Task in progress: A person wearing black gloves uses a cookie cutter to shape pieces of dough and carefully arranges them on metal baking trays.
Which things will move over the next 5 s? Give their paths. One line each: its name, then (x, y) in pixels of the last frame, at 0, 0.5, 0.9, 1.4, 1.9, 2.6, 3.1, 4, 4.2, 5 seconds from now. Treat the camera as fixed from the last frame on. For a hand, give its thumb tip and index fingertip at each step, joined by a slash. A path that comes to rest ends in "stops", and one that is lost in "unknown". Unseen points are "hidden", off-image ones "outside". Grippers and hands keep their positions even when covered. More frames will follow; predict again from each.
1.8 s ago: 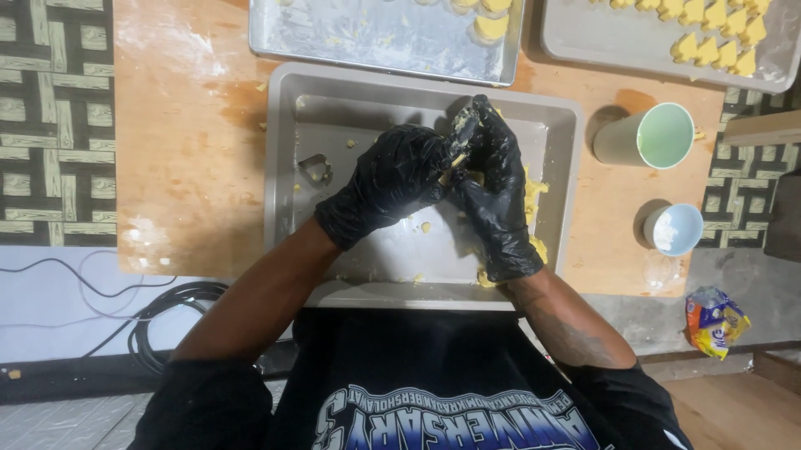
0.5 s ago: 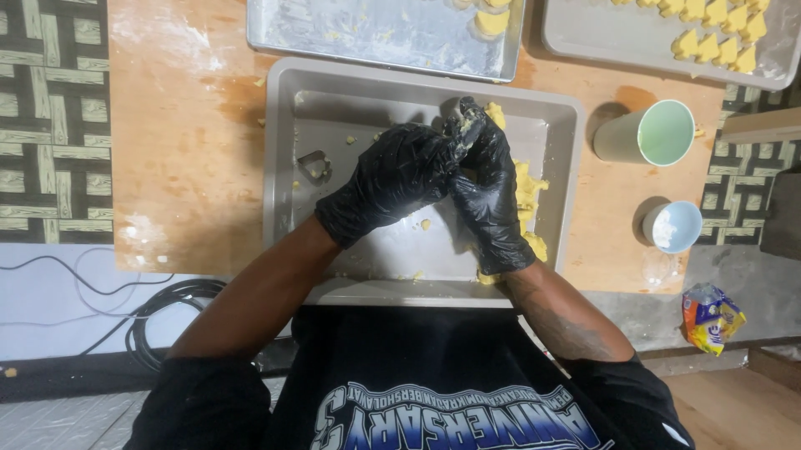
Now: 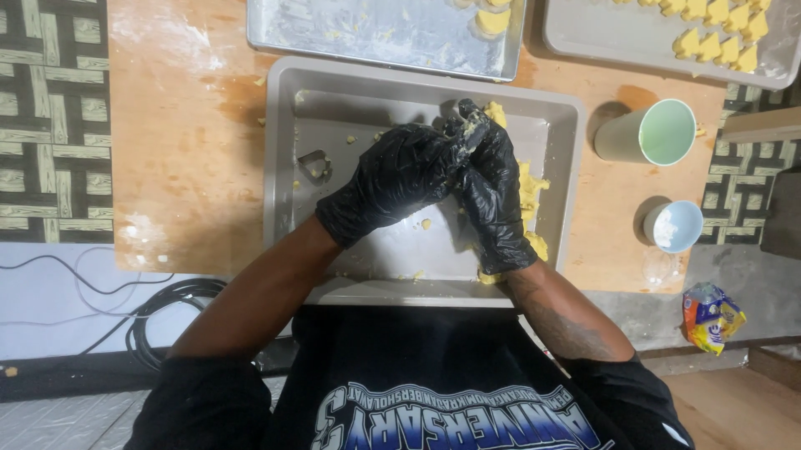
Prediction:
metal crescent cookie cutter: hidden hidden hidden hidden hidden (454, 171) (454, 169) (436, 145) (400, 106) (385, 98)
left hand: (449, 183)/(463, 153) (437, 168)/(460, 137) (450, 185)/(458, 154) (452, 183)/(459, 153) (444, 179)/(461, 150) (447, 183)/(460, 148) (446, 178)/(457, 142) (448, 154)/(441, 116) (416, 116)/(396, 76) (407, 109)/(376, 64)
right hand: (450, 155)/(468, 108) (437, 160)/(473, 103) (432, 163)/(466, 98) (422, 157)/(454, 98) (428, 148)/(460, 92) (439, 137)/(461, 108) (445, 140)/(454, 126) (462, 116)/(454, 111) (466, 127)/(441, 103) (432, 124)/(426, 110)

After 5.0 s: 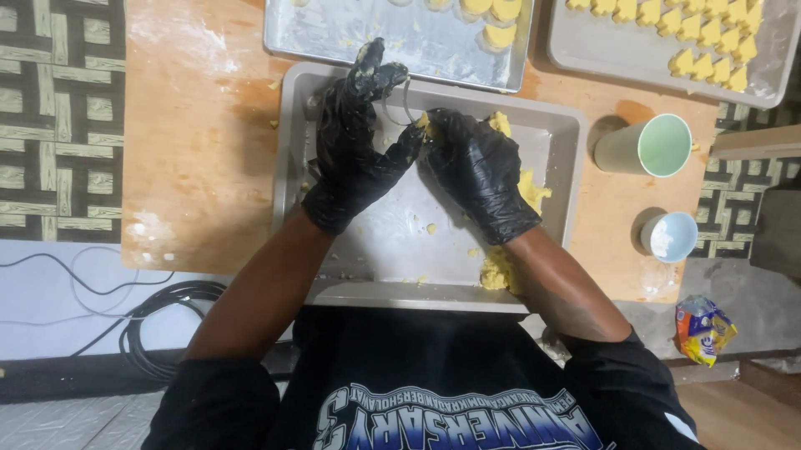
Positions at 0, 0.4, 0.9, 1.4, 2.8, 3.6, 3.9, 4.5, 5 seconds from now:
crescent-shaped dough piece: hidden hidden (428, 132) (470, 23) (462, 21) (459, 16) (458, 17) (456, 18) (466, 15)
left hand: (420, 113)/(392, 69) (419, 113)/(385, 67) (412, 111)/(377, 60) (413, 116)/(393, 73) (432, 122)/(408, 75) (421, 116)/(403, 69) (420, 118)/(408, 74) (423, 121)/(407, 72) (430, 129)/(409, 73)
right hand: (441, 129)/(434, 116) (429, 136)/(418, 102) (438, 135)/(433, 90) (467, 38)/outside (463, 67)/(447, 27) (486, 11)/outside (473, 17)/outside (461, 23)/(461, 4) (473, 35)/(470, 9)

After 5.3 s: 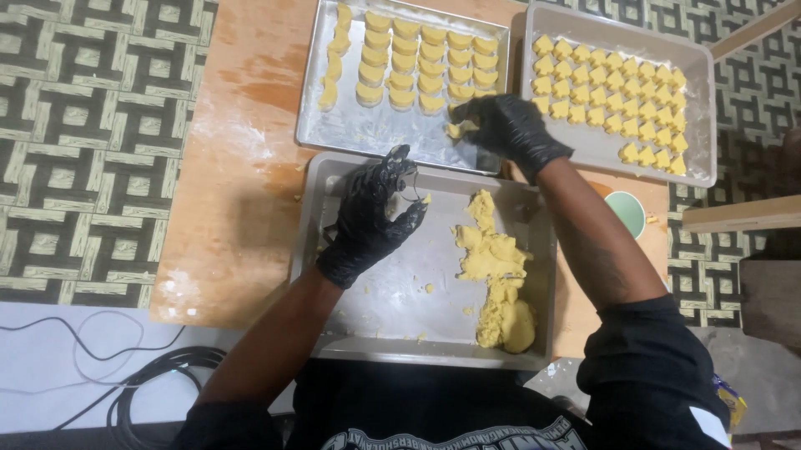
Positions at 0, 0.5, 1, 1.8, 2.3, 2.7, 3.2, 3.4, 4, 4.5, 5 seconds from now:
metal crescent cookie cutter: (409, 188) (414, 190) (417, 191) (425, 220) (420, 222) (423, 229) hidden hidden hidden hidden hidden
small lump of yellow dough: hidden hidden hidden (464, 231) (474, 210) (441, 217) (417, 226) (425, 225) (422, 228) (418, 224) (425, 223)
left hand: (431, 201)/(414, 162) (435, 203)/(420, 165) (438, 204)/(424, 167) (430, 239)/(434, 193) (420, 241)/(427, 207) (419, 241)/(419, 216) (406, 211)/(402, 193) (408, 206)/(402, 181) stops
right hand: (469, 132)/(462, 114) (478, 148)/(479, 148) (454, 155)/(450, 153) (454, 238)/(460, 229) (464, 212)/(463, 195) (431, 222)/(436, 205) (423, 231)/(420, 223) (416, 247)/(409, 195) (411, 269)/(428, 207) (401, 281)/(410, 204) (392, 292)/(398, 214)

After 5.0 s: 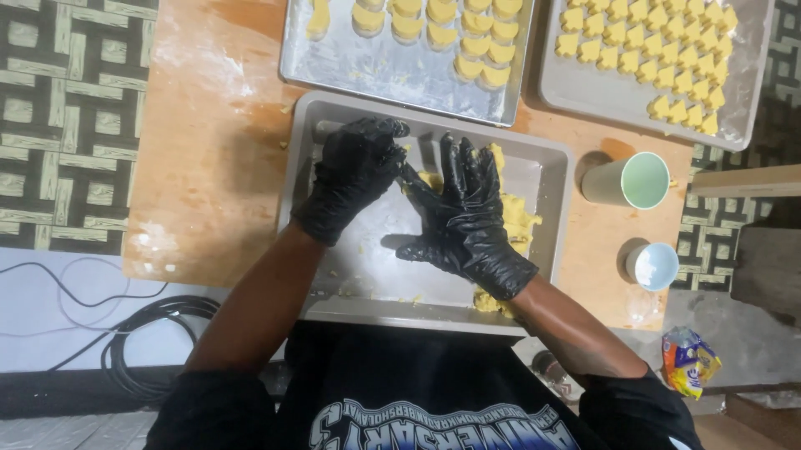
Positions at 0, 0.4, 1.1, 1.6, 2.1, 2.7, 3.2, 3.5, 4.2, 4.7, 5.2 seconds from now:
left hand: (403, 156)/(399, 126) (404, 153)/(398, 125) (406, 151)/(398, 122) (406, 158)/(397, 132) (406, 156)/(398, 122) (406, 152)/(400, 120) (405, 155)/(401, 122) (406, 158)/(401, 124) (409, 167)/(402, 125) (408, 174)/(406, 139) (416, 201)/(418, 160)
right hand: (385, 255)/(395, 168) (390, 247)/(403, 160) (400, 240)/(419, 155) (413, 232)/(434, 152) (393, 238)/(422, 149) (374, 246)/(402, 159) (380, 246)/(397, 163) (382, 239)/(401, 160) (391, 240)/(418, 158) (415, 224)/(445, 155) (442, 218)/(447, 182)

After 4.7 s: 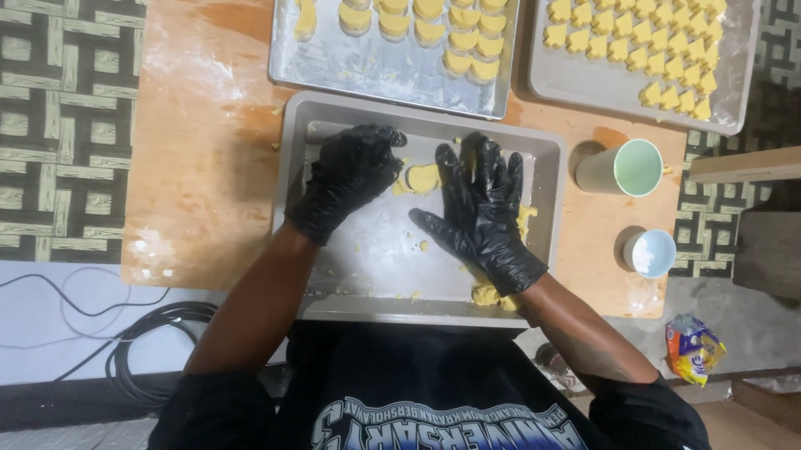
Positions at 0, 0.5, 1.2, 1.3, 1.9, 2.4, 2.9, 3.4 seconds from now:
metal crescent cookie cutter: (421, 177) (421, 178) (424, 176) (424, 177) (413, 190) (412, 195) (436, 223) (475, 165)
left hand: (403, 172)/(400, 138) (411, 199)/(412, 158) (417, 204)/(427, 138) (421, 209)/(430, 137) (407, 214)/(425, 148) (399, 199)/(410, 144) (407, 178)/(413, 142) (438, 202)/(436, 140)
right hand: (410, 221)/(437, 151) (437, 214)/(440, 178) (448, 188)/(444, 157) (447, 190)/(448, 156) (449, 205)/(442, 187) (410, 206)/(402, 172) (432, 228)/(430, 197) (471, 173)/(463, 142)

